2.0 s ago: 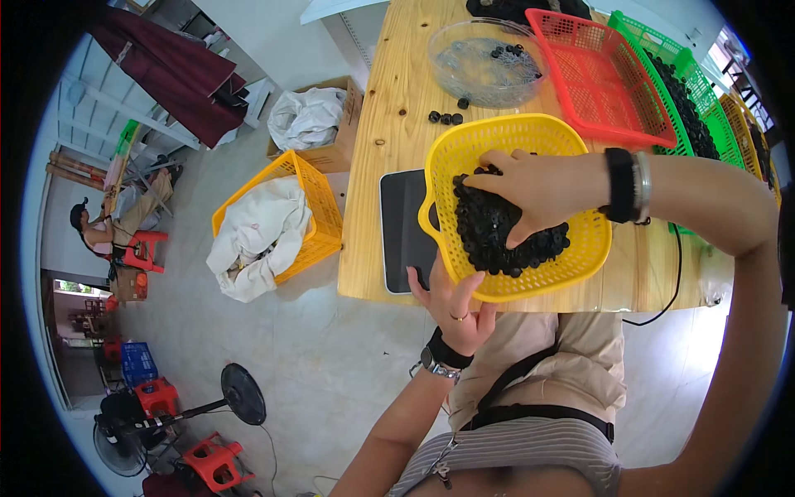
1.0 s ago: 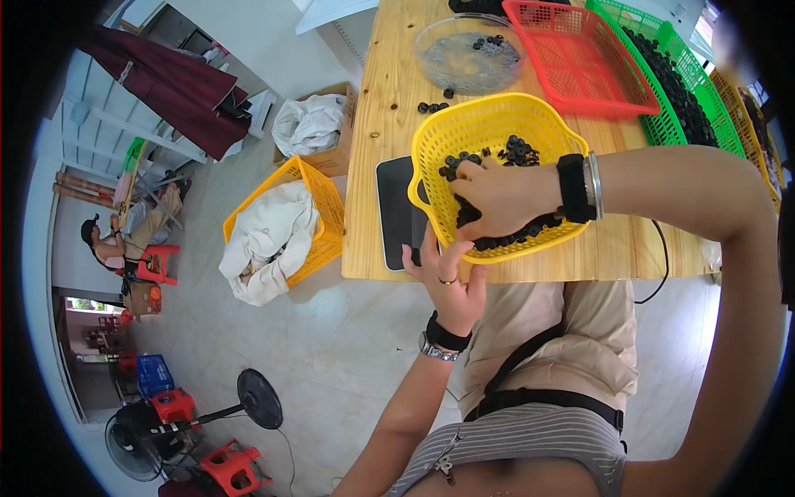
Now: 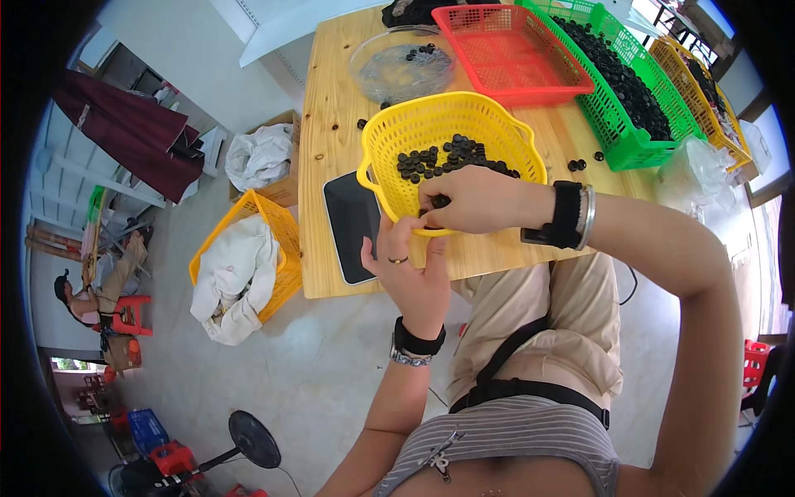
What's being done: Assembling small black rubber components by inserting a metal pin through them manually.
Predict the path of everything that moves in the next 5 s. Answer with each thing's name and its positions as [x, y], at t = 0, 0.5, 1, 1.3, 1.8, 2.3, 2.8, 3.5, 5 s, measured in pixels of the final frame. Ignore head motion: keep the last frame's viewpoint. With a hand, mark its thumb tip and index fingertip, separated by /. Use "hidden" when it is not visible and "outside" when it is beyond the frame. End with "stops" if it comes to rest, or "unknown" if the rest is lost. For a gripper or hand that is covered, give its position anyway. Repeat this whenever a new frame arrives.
yellow plastic basket with handles: [452, 159] [444, 158] [425, 148] [425, 148] [425, 148] [425, 148] [425, 148] [425, 148] [418, 143]
handful of black rubber discs: [440, 201] [428, 196] [421, 127] [436, 126] [495, 241] [443, 233] [431, 225] [456, 233] [456, 233]
left hand: [440, 233]/[415, 223] [435, 236]/[414, 225] [416, 216]/[375, 208] [493, 237]/[475, 217] [404, 255]/[420, 207] [410, 254]/[413, 217] [427, 232]/[411, 213] [402, 241]/[399, 216] [433, 213]/[410, 202]
right hand: [428, 221]/[438, 215] [419, 211]/[421, 205] [402, 141]/[401, 133] [407, 126]/[407, 117] [449, 226]/[448, 219] [424, 248]/[425, 240] [422, 240]/[420, 234] [433, 224]/[427, 214] [397, 180]/[404, 148]

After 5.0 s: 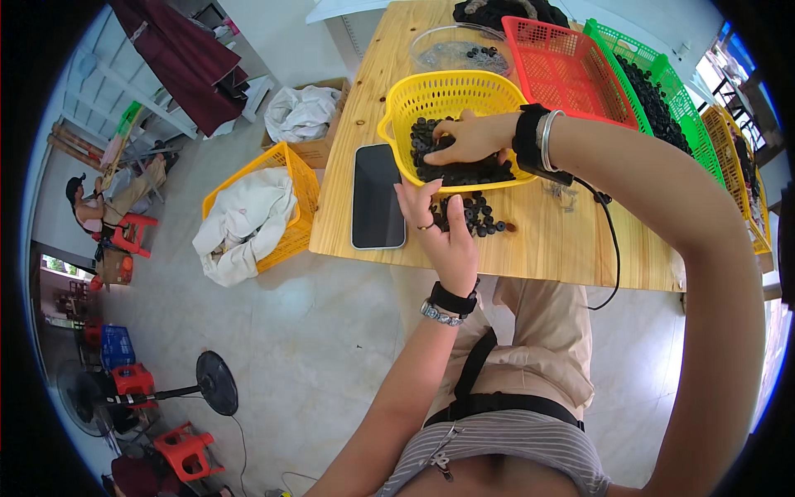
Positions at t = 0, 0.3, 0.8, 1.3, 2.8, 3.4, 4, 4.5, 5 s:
yellow plastic basket with handles: [460, 129] [461, 133] [463, 136] [470, 141] [471, 126] stops
handful of black rubber discs: hidden hidden hidden hidden [463, 103] [460, 167] [434, 204] [435, 193] [447, 189]
left hand: [456, 200]/[437, 183] [451, 201]/[434, 187] [457, 202]/[440, 191] [456, 203]/[437, 192] [452, 190]/[435, 171] [410, 231]/[408, 180] [411, 225]/[404, 181] [428, 200]/[433, 181] [429, 200]/[437, 182]
right hand: [430, 161]/[444, 136] [409, 176]/[427, 163] [419, 175]/[434, 181] [423, 179]/[439, 190] [451, 117]/[451, 110] [445, 177]/[437, 164] [447, 232]/[436, 219] [449, 227]/[434, 205] [450, 221]/[445, 206]

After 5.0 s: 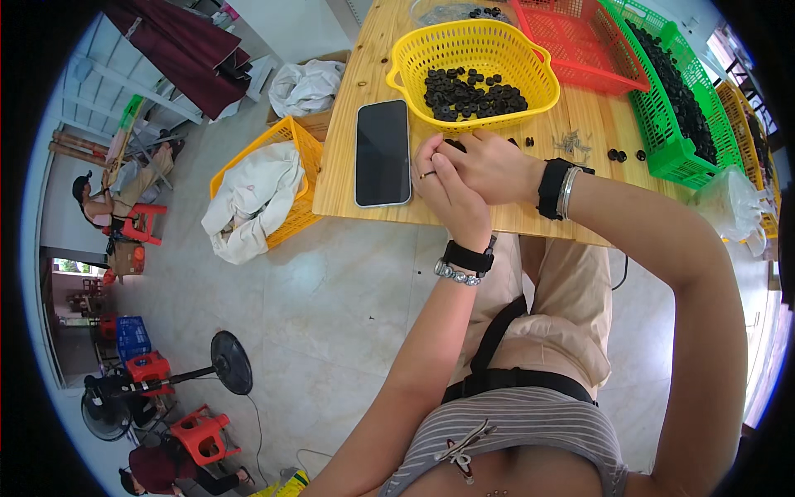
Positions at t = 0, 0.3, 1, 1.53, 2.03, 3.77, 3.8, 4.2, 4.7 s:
handful of black rubber discs: [453, 147] [456, 147] [452, 145] [472, 167] stops
round black cap: hidden hidden hidden hidden hidden [580, 198] [583, 200] [622, 199] [631, 205]
hollow round black cap: hidden hidden hidden hidden hidden [576, 213] [579, 215] [630, 215] [619, 203]
left hand: [433, 155]/[442, 139] [432, 158]/[443, 140] [426, 159]/[438, 136] [426, 164]/[435, 139] [424, 181]/[435, 150] [433, 176]/[442, 143] [434, 176]/[443, 142] [436, 175]/[444, 149] [474, 181]/[472, 164]
right hand: [458, 180]/[452, 165] [458, 179]/[456, 167] [456, 177]/[447, 161] [496, 165]/[497, 153] [556, 106]/[555, 97] [579, 221]/[580, 179] [582, 222]/[584, 181] [612, 236]/[613, 185] [650, 207]/[596, 204]

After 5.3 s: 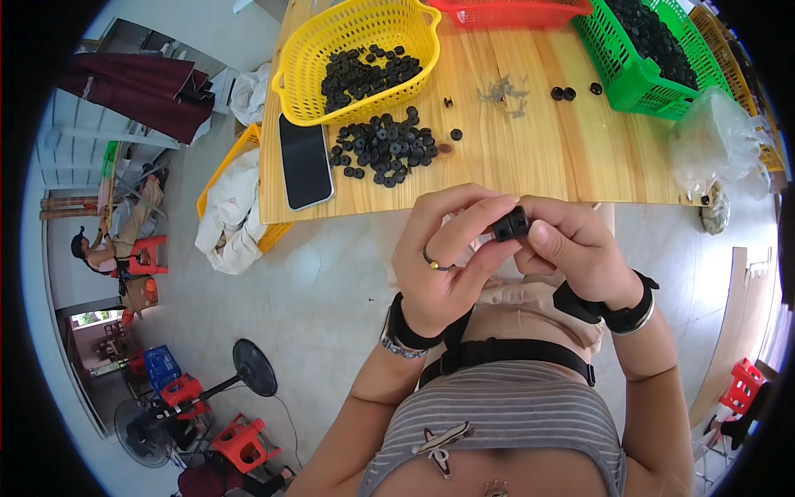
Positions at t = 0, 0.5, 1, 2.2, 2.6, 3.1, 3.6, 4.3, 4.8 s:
round black cap: [518, 221] [550, 223] [574, 222] [572, 250] [663, 109] hidden hidden hidden hidden
hollow round black cap: [502, 229] [505, 235] [507, 235] [506, 239] [485, 238] [466, 229] [472, 207] [494, 177] [569, 143]
left hand: [509, 243]/[503, 197] [515, 244]/[507, 210] [513, 251]/[509, 210] [506, 260]/[508, 217] [487, 257]/[487, 223] [450, 224]/[483, 229] [466, 215]/[479, 196] [475, 196]/[479, 187] [474, 165]/[455, 143]
right hand: [529, 222]/[488, 232] [541, 245]/[536, 213] [593, 226]/[555, 202] [566, 270]/[571, 233] [663, 125]/[660, 100] [543, 169]/[535, 151] [542, 145]/[536, 121] [489, 192]/[483, 165] [551, 136]/[542, 126]

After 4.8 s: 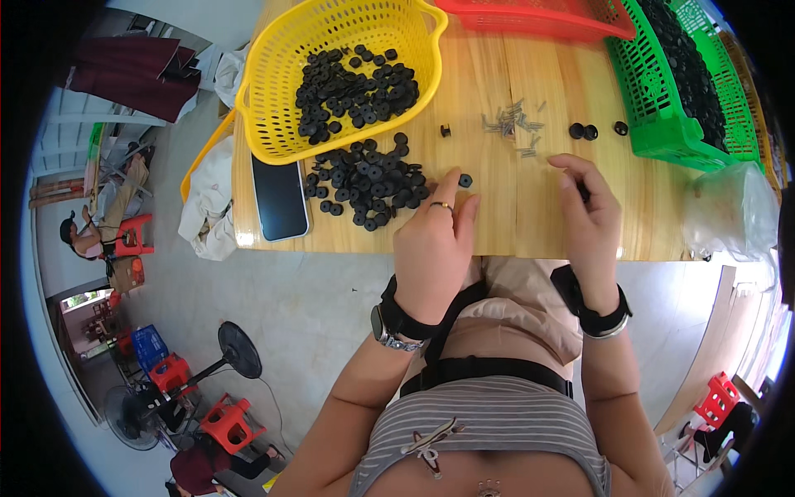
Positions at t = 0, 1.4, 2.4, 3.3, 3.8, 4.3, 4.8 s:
hollow round black cap: [583, 193] hidden [598, 297] [597, 345] [591, 352] [588, 326] [584, 303]
small black rubber disc: [466, 181] [473, 205] [517, 286] [527, 351] [532, 373] [541, 376] [533, 352]
small metal pin: [528, 153] [527, 150] [554, 288] [550, 336] [541, 353] [544, 356] [535, 334]
left hand: [471, 203]/[452, 173] [481, 208]/[470, 197] [504, 286]/[515, 251] [523, 331]/[522, 318] [527, 353]/[523, 342] [536, 358]/[531, 345] [525, 344]/[516, 319]
right hand: [564, 180]/[555, 166] [539, 168]/[538, 158] [555, 288]/[562, 276] [555, 329]/[560, 322] [547, 343]/[554, 341] [555, 365]/[554, 333] [598, 306]/[580, 278]

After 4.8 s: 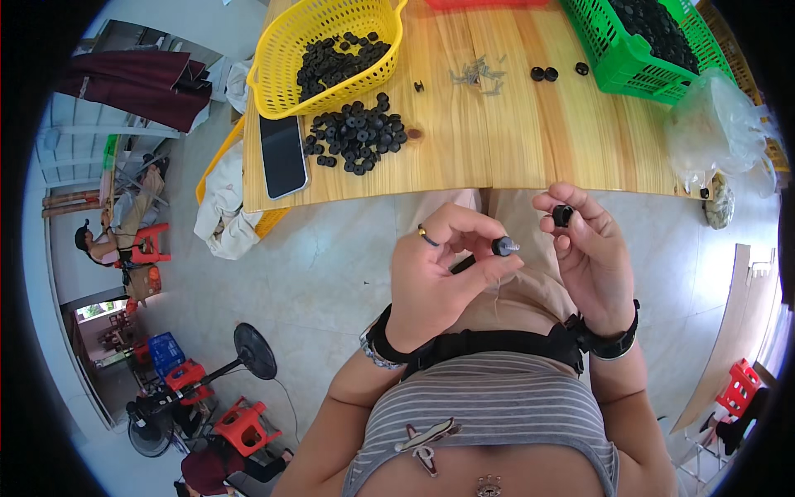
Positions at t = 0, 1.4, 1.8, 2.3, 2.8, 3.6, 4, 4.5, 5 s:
hollow round black cap: [563, 216] [560, 271] [554, 280] [538, 279] [533, 282] [546, 273] [547, 270] [550, 264] [545, 269]
small black rubber disc: [503, 246] [544, 280] [539, 289] hidden hidden hidden hidden hidden hidden
left hand: [507, 264]/[491, 232] [545, 295]/[539, 269] [540, 301]/[533, 279] [542, 304]/[514, 274] [528, 301]/[505, 277] [525, 287]/[542, 249] [519, 274]/[540, 237] [515, 271]/[543, 238] [508, 270]/[544, 241]
right hand: [577, 215]/[554, 191] [595, 279]/[550, 251] [579, 288]/[548, 261] [556, 284]/[541, 256] [538, 297]/[532, 260] [552, 288]/[563, 249] [549, 281]/[546, 254] [549, 276]/[566, 244] [541, 285]/[559, 266]

